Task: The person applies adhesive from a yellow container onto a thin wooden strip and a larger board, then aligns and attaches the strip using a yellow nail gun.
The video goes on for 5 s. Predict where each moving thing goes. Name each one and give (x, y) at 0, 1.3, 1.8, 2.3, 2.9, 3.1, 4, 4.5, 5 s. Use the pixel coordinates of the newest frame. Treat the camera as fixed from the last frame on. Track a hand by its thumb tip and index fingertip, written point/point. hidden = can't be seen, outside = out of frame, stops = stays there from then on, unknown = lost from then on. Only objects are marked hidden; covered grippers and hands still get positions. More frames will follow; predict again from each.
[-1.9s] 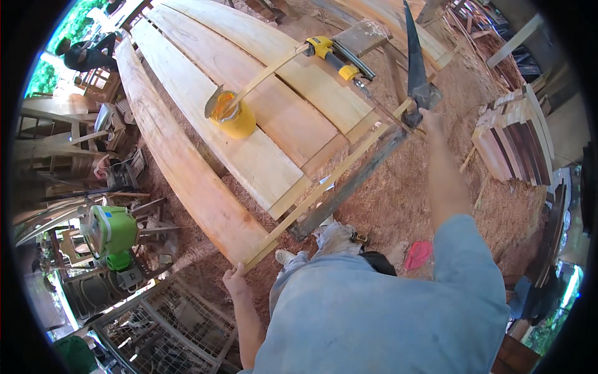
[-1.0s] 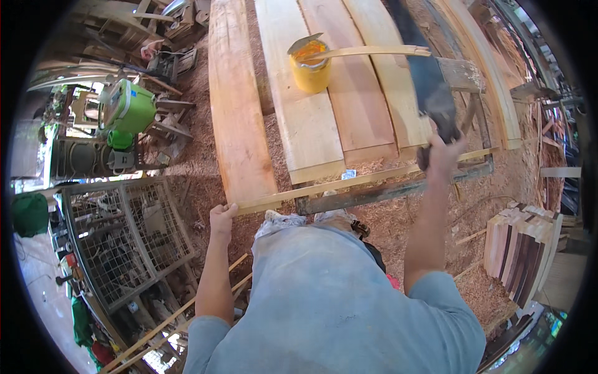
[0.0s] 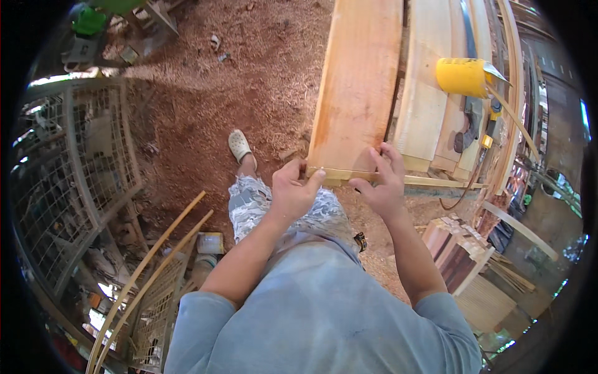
long thin wooden strip: (411, 180) (404, 178) (396, 181) (404, 180) (405, 179) (401, 178) (409, 188) stops
left hand: (321, 169)/(315, 165) (320, 169)/(315, 167) (324, 165)/(310, 161) (313, 162)/(301, 161) (308, 152)/(297, 155) (315, 158)/(300, 157) (324, 160)/(309, 161) stops
right hand: (354, 178)/(372, 148) (351, 176)/(375, 138) (351, 173)/(382, 132) (329, 167)/(371, 131) (326, 165)/(368, 127) (327, 164)/(370, 127) (373, 170)/(380, 159) (372, 170)/(378, 162) (359, 176)/(377, 151)

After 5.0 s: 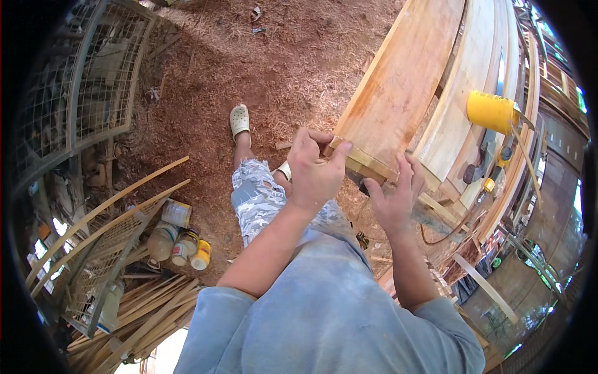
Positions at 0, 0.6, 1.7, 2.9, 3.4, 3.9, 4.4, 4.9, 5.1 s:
yellow nail gun: (500, 165) (500, 165) (500, 165) (500, 165) (500, 165) (500, 165) (494, 159) (492, 253) (404, 296)
long thin wooden strip: (425, 199) (417, 190) (423, 197) (402, 186) (404, 187) (404, 194) (395, 193) (407, 194) (409, 195)
left hand: (346, 141)/(329, 139) (341, 146)/(324, 143) (317, 150)/(318, 126) (340, 153)/(355, 137) (332, 152)/(348, 132) (323, 152)/(333, 129) (315, 155)/(320, 131) (329, 157)/(335, 138) (336, 161)/(346, 143)
right hand: (373, 175)/(400, 154) (349, 159)/(375, 126) (345, 159)/(384, 141) (342, 151)/(341, 145) (431, 200)/(433, 201) (449, 180)/(462, 189) (481, 165)/(484, 163) (467, 256)/(469, 257) (371, 301)/(379, 297)

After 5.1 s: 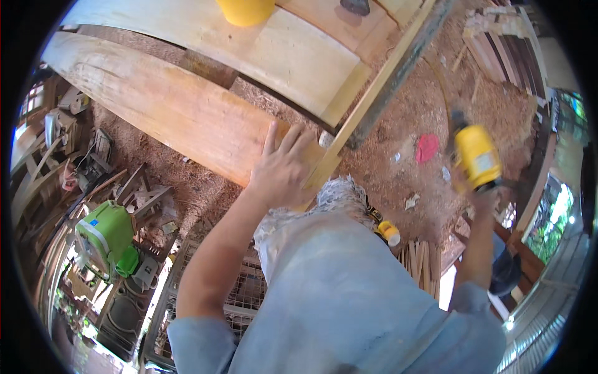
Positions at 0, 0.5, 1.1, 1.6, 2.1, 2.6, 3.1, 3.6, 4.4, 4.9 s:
yellow nail gun: (477, 157) (325, 260) (329, 252) (325, 251) (317, 253) (317, 252) (310, 252) (311, 250) (312, 248) (343, 258)
long thin wooden strip: (372, 93) (357, 118) (361, 122) (353, 126) (356, 123) (359, 123) (362, 120) (363, 120) (363, 118) (366, 106)
left hand: (314, 185)/(302, 168) (324, 177)/(312, 155) (327, 178)/(317, 153) (318, 180)/(309, 160) (320, 178)/(311, 156) (321, 178)/(318, 153) (324, 176)/(324, 149) (325, 176)/(326, 152) (323, 177)/(322, 154) (320, 178)/(314, 151)
right hand: (470, 169)/(473, 155) (326, 265)/(334, 238) (332, 262)/(333, 227) (326, 261)/(329, 228) (317, 263)/(323, 229) (316, 264)/(325, 228) (308, 266)/(322, 235) (310, 264)/(322, 231) (312, 263)/(324, 229) (343, 267)/(351, 233)

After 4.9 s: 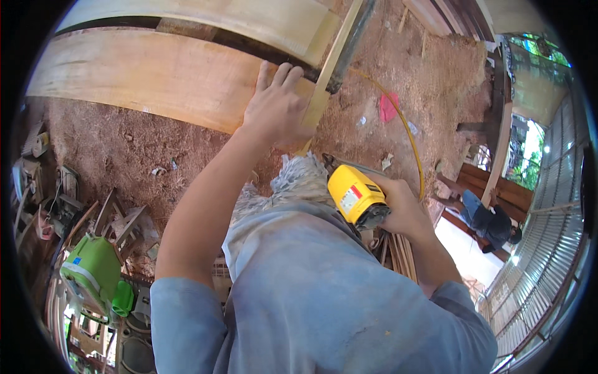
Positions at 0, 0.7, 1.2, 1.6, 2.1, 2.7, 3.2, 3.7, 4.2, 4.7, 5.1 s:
yellow nail gun: (358, 194) (381, 119) (389, 90) (372, 70) (368, 75) (371, 73) (372, 73) (376, 72) (376, 72) (375, 67) (373, 62)
long thin wooden strip: (336, 51) (332, 51) (329, 50) (344, 29) (339, 35) (337, 42) (336, 44) (339, 42) stops
left hand: (307, 128)/(295, 104) (267, 162)/(278, 148) (268, 144)/(275, 134) (304, 107)/(285, 109) (311, 101)/(290, 92) (313, 102)/(291, 91) (313, 102)/(293, 90) (316, 100)/(296, 91) stops
right hand: (358, 210)/(355, 171) (394, 139)/(383, 117) (395, 110)/(388, 96) (378, 92)/(369, 87) (377, 101)/(365, 92) (381, 99)/(365, 89) (381, 99)/(366, 91) (384, 98)/(371, 88) (386, 99)/(370, 89) (388, 93)/(374, 85) (388, 88)/(374, 82)

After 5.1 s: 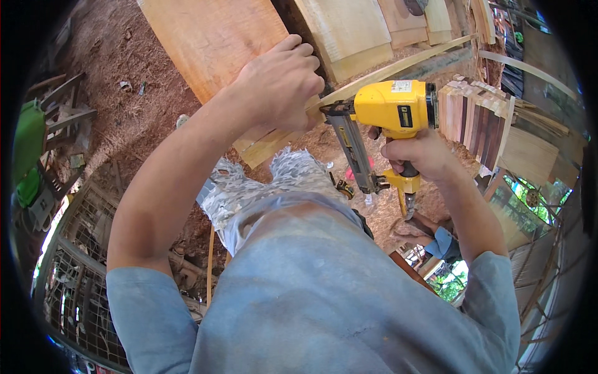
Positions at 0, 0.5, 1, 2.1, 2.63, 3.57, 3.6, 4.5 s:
yellow nail gun: (391, 117) (386, 114) (372, 123) (382, 125) (381, 121) (375, 132) (375, 133) (369, 138)
long thin wooden strip: (372, 78) (367, 75) (359, 80) (359, 82) (358, 81) stops
left hand: (307, 115)/(297, 93) (306, 110)/(296, 87) (255, 133)/(238, 112) (271, 140)/(266, 144) (270, 138)/(265, 137) (261, 145)/(259, 142) (261, 145)/(258, 144) (252, 150)/(253, 147)
right hand: (387, 151)/(376, 136) (382, 147)/(371, 132) (368, 158)/(362, 142) (378, 161)/(367, 146) (378, 158)/(367, 143) (365, 169)/(354, 150) (364, 170)/(352, 151) (362, 175)/(349, 155)

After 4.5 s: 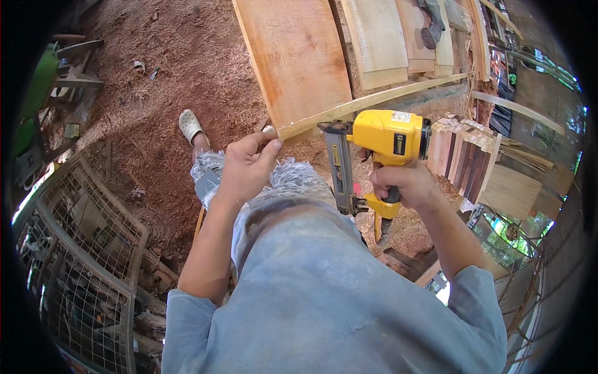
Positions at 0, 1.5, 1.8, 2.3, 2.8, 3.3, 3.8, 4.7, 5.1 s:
yellow nail gun: (386, 145) (416, 168) (430, 169) (469, 185) (418, 185) (369, 161) (417, 196) (461, 25) outside
long thin wooden strip: (376, 99) (392, 99) stops
left hand: (276, 141)/(275, 141) (248, 126)/(252, 132) (192, 134)/(198, 139) (186, 163)/(191, 166) (228, 115)/(255, 117) (253, 109)/(305, 117) (246, 94)/(278, 96) (222, 106)/(236, 104) (229, 143)/(230, 139)
right hand: (377, 176)/(367, 159) (395, 195)/(398, 189) (404, 194)/(404, 186) (421, 195)/(422, 175) (387, 199)/(390, 191) (355, 187)/(363, 164) (386, 200)/(397, 182) (450, 26)/(451, 19) outside

